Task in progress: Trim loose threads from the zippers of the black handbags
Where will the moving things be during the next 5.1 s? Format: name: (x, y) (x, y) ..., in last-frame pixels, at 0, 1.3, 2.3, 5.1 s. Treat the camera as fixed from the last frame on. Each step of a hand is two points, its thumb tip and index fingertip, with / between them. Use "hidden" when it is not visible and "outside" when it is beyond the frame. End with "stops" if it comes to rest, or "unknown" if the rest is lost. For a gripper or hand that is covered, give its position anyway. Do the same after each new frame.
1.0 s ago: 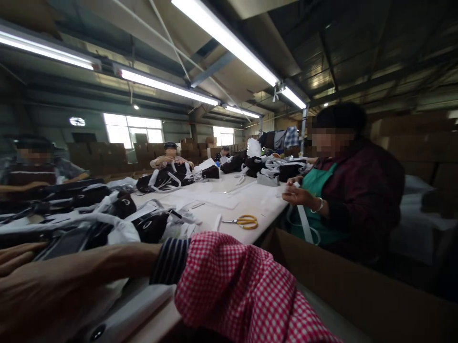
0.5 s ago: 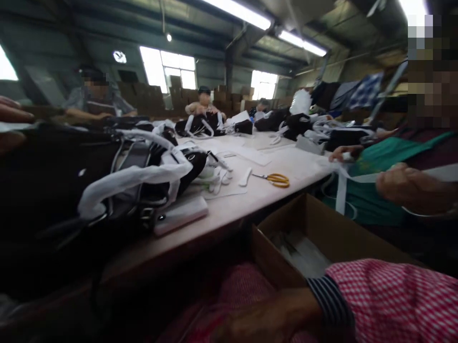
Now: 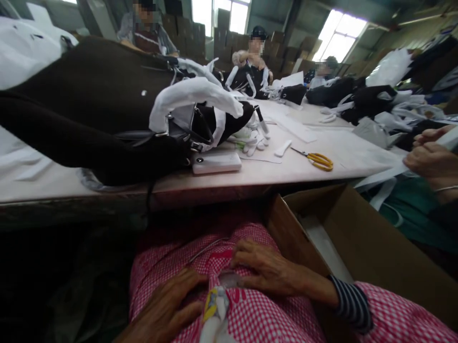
black handbag with white-wrapped handles: (114, 114) (114, 114) (114, 114) (157, 90)
translucent plastic bag: (229, 280) (271, 203) (286, 175) (340, 126)
right hand: (238, 282)/(234, 276) (303, 181)/(304, 192) (311, 161)/(309, 163) (313, 111)/(311, 108)

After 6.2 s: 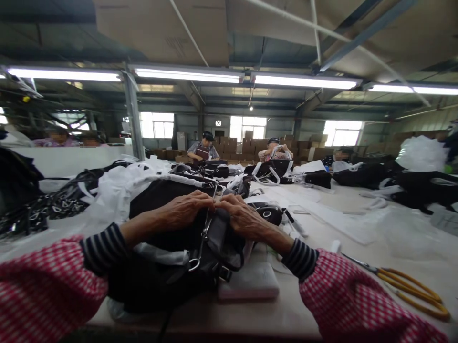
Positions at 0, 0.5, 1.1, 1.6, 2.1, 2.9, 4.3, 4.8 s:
black handbag with white-wrapped handles: (179, 252) (177, 245) (187, 246) (194, 245) (186, 249) (176, 252) hidden hidden
left hand: (196, 212)/(217, 211) (197, 218)/(215, 213) (198, 212)/(211, 213) (211, 205)/(214, 198) (197, 202)/(204, 200) (201, 205)/(211, 206) unknown
right hand: (232, 216)/(213, 208) (233, 223)/(220, 211) (233, 210)/(223, 207) (244, 206)/(241, 209) (213, 198)/(211, 201) (214, 207)/(212, 212) (282, 240)/(278, 242) (275, 238)/(280, 240)

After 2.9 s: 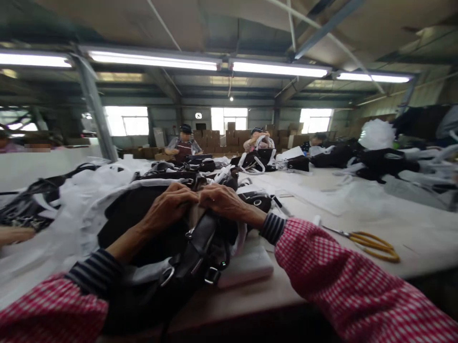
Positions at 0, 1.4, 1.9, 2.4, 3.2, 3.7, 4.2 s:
black handbag with white-wrapped handles: (168, 252) hidden hidden (161, 255) (169, 248) (169, 248) (178, 242)
small light green tag: hidden (266, 227) (265, 226) (271, 216) (222, 200) (197, 192) (197, 196)
right hand: (204, 202)/(202, 207) (272, 224)/(268, 227) (265, 223)/(270, 224) (270, 209)/(278, 214) (199, 196)/(197, 198) (202, 201)/(197, 205) (203, 205)/(201, 209)

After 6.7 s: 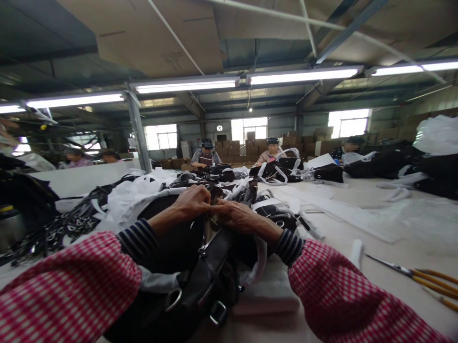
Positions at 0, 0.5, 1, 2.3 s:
small light green tag: (213, 211) (213, 220) (218, 212) hidden
left hand: (211, 207)/(206, 210) (209, 208)/(207, 211) (208, 206)/(208, 209) (204, 200)/(213, 201)
right hand: (221, 221)/(210, 219) (221, 217)/(221, 218) (224, 209)/(225, 211) (213, 214)/(210, 215)

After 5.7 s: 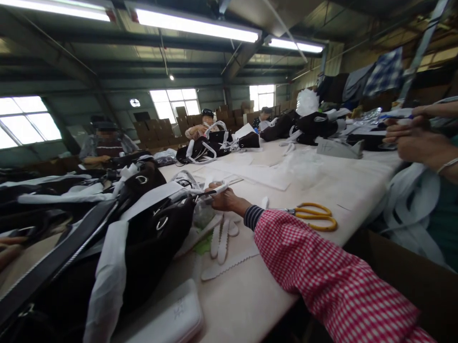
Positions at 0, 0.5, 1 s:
short black strap with white wrapping: (217, 190) (216, 181) (232, 201)
right hand: (214, 204)/(208, 198) (210, 191)/(202, 183) (249, 218)/(236, 206)

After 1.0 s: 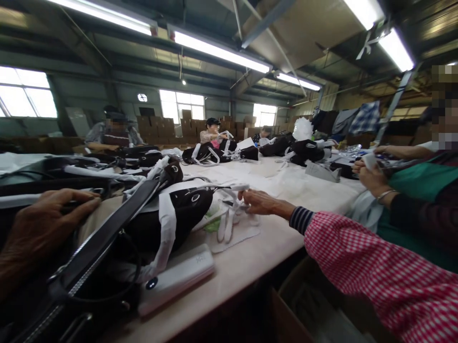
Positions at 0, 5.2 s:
right hand: (248, 211)/(239, 201) (272, 275)/(279, 282)

